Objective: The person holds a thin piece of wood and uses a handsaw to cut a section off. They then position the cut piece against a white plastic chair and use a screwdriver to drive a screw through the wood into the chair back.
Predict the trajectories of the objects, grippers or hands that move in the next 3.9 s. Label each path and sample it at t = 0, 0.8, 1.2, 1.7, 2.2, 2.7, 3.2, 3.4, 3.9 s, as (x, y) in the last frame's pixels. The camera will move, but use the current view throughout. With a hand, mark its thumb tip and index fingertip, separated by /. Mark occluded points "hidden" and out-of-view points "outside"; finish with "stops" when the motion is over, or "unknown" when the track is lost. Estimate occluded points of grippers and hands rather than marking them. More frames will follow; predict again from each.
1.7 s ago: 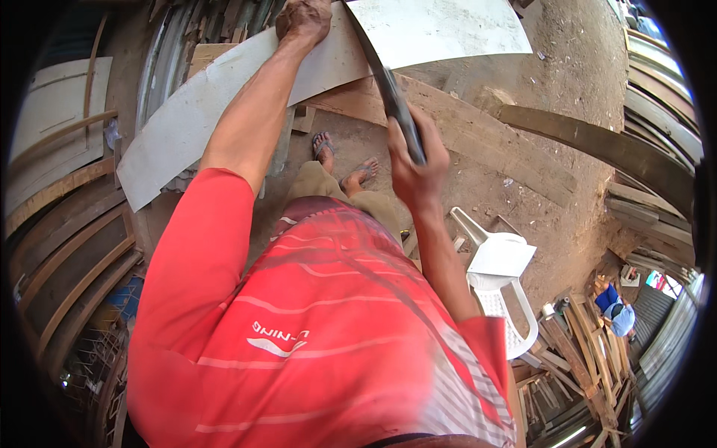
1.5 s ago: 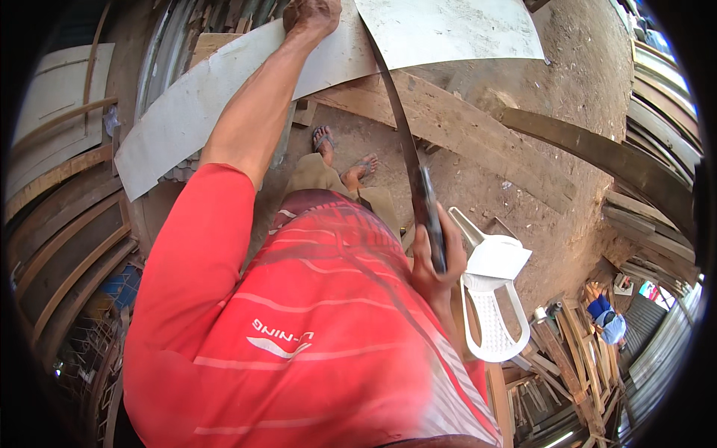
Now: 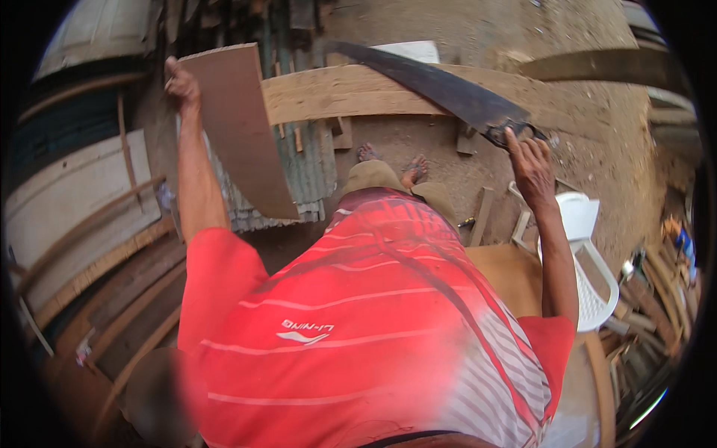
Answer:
handsaw with black handle: (450, 92) (494, 105) stops
long white plywood strip: (239, 129) (323, 108) (400, 78) (384, 67) hidden hidden hidden hidden hidden
short smudged white plywood piece: (409, 52) (409, 52) (409, 52) (409, 52) (409, 52) (409, 52) (409, 52) (410, 58) (441, 87)
left hand: (180, 69)/(162, 67) outside/(305, 11) (391, 71)/(369, 60) (379, 110)/(362, 84) (404, 127)/(390, 126) (358, 73)/(354, 77) (353, 56)/(348, 67) (358, 57)/(353, 64) (399, 66)/(390, 68)
right hand: (521, 156)/(512, 128) (333, 152)/(323, 154) (430, 96)/(401, 105) (445, 196)/(440, 203) (443, 226)/(443, 226) (446, 221)/(450, 219) (462, 211)/(460, 218) (464, 217)/(462, 220) (454, 217)/(452, 217)

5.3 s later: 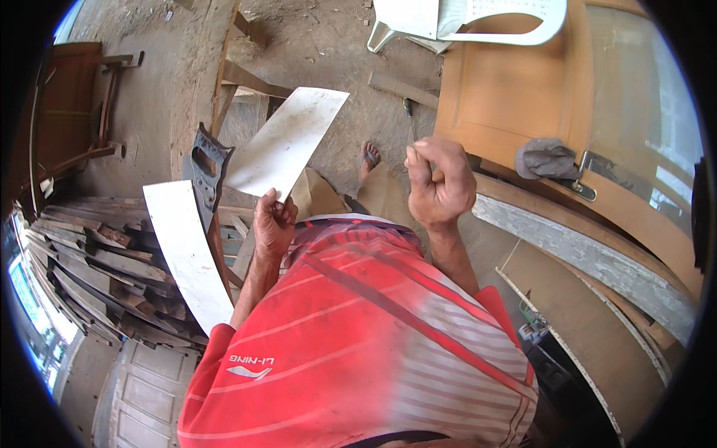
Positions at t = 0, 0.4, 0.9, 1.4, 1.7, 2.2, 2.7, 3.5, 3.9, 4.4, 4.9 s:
short smudged white plywood piece: (287, 142) (286, 149) (285, 147) (343, 87) (404, 50) (422, 19) outside outside outside outside outside
white panel with corner hole: (407, 16) (407, 16) (407, 16) (407, 16) (407, 16) (407, 16) (407, 16) outside outside outside outside
left hand: (270, 191)/(273, 208) (272, 191)/(273, 205) (273, 187)/(275, 203) (343, 159)/(347, 180) (410, 122)/(410, 141) (369, 35)/(367, 64) outside/(376, 14) outside/(313, 1) outside/(316, 8) outside/(316, 6) outside
right hand: (409, 151)/(422, 145) (363, 220)/(369, 243) (359, 222)/(358, 245) (415, 135)/(407, 133) (428, 81)/(415, 87) (455, 42)/(445, 46) (433, 15)/(430, 19) (395, 3)/outside outside outside outside

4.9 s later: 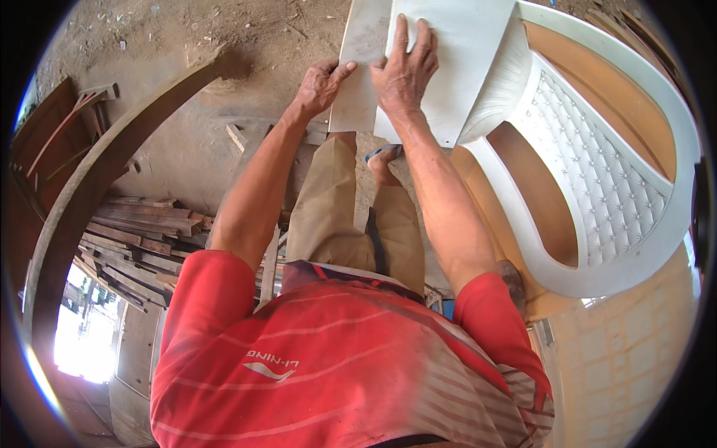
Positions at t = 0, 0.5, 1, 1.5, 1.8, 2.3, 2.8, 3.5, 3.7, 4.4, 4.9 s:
short smudged white plywood piece: (361, 62) (362, 64) (371, 125) hidden hidden hidden hidden hidden hidden hidden hidden
white panel with corner hole: (443, 65) (435, 79) (426, 85) (425, 84) (425, 85) (435, 99) (428, 100) (422, 72) (424, 74) (422, 75) (414, 75)
left hand: (354, 65)/(352, 71) (358, 67)/(360, 72) (370, 68)/(369, 83) (371, 118)/(363, 122) (365, 109)/(363, 120) (380, 110)/(382, 112) (376, 125)/(378, 124) (366, 133)/(367, 134) (369, 128)/(368, 130) (367, 135)/(365, 135) (365, 128)/(355, 130)
right hand: (386, 59)/(403, 20) (430, 66)/(476, 57) (456, 73)/(476, 74) (465, 74)/(469, 79) (466, 76)/(466, 82) (481, 79)/(472, 83) (473, 78)/(466, 85) (468, 87)/(461, 95) (470, 85)/(464, 94) (465, 85)/(461, 92) (455, 163)/(448, 165)

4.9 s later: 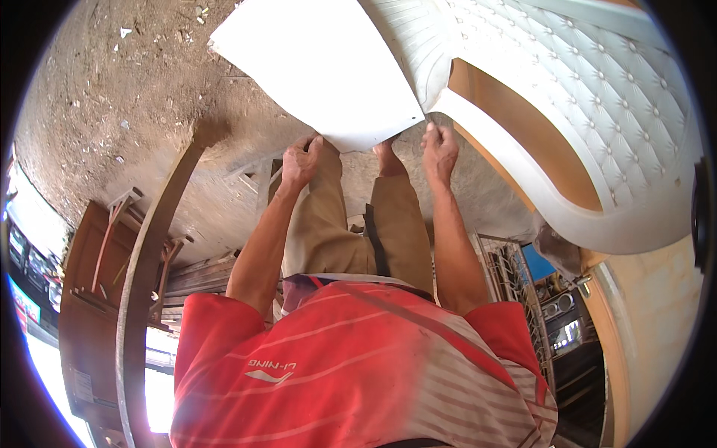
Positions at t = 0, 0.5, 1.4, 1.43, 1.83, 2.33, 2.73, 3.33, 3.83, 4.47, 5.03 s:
white panel with corner hole: (323, 67) (336, 71) (340, 92) stops
black and yellow screwdriver: hidden hidden hidden hidden (424, 117) (451, 221) (448, 226) (440, 217) (443, 216) (464, 210) (457, 210)
left hand: (320, 138)/(316, 142) (324, 153)/(324, 159) (340, 199)/(341, 201) (339, 201)/(341, 202) (345, 194)/(346, 197) (411, 177)/(402, 176) (418, 130)/(414, 128) (417, 127)/(412, 125) (414, 131)/(414, 126) (415, 119)/(424, 121) (422, 128)/(427, 133)
right hand: (430, 124)/(428, 128) (405, 116)/(408, 118) (416, 97)/(414, 98) (413, 94)/(411, 95) (431, 109)/(428, 111) (451, 242)/(457, 225) (448, 247)/(454, 227) (440, 239)/(447, 220) (447, 238)/(449, 221) (478, 227)/(471, 214) (466, 227)/(454, 209)

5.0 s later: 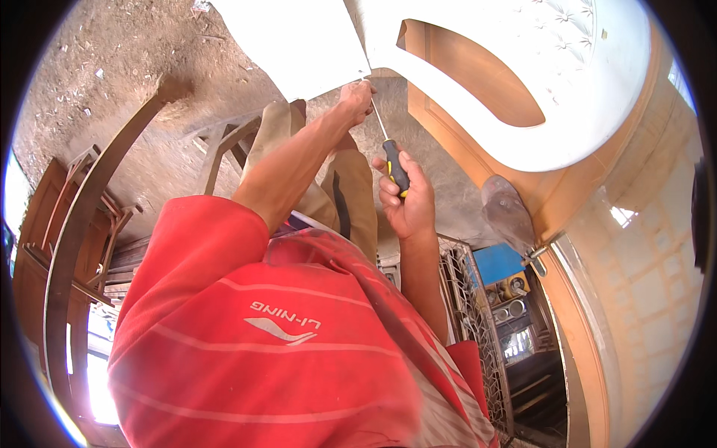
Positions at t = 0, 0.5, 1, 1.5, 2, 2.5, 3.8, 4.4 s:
right hand: (398, 158)/(388, 146) (399, 158)/(404, 139) (390, 159)/(388, 155) (387, 167)/(402, 153) (385, 166)/(399, 148) (402, 164)/(418, 147) (381, 168)/(403, 146) (383, 171)/(402, 148)

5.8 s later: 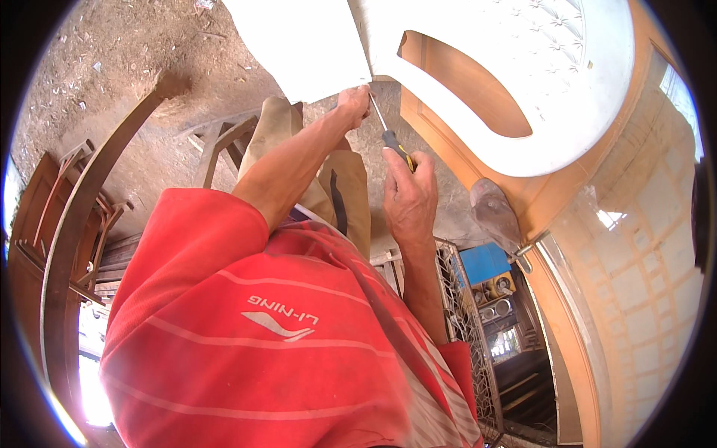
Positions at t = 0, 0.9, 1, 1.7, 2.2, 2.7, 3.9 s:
black and yellow screwdriver: (388, 133) (397, 135) (398, 136) (384, 135) (381, 138) (383, 138) (410, 154)
left hand: (367, 89)/(373, 96) (372, 87)/(376, 97) (372, 87)/(377, 96) (368, 87)/(374, 94) (367, 88)/(372, 94) (370, 87)/(369, 96) (303, 85)/(306, 94)
right hand: (389, 166)/(402, 146) (402, 162)/(414, 144) (400, 167)/(410, 151) (381, 169)/(401, 145) (379, 176)/(398, 147) (377, 171)/(399, 149) (412, 189)/(422, 170)

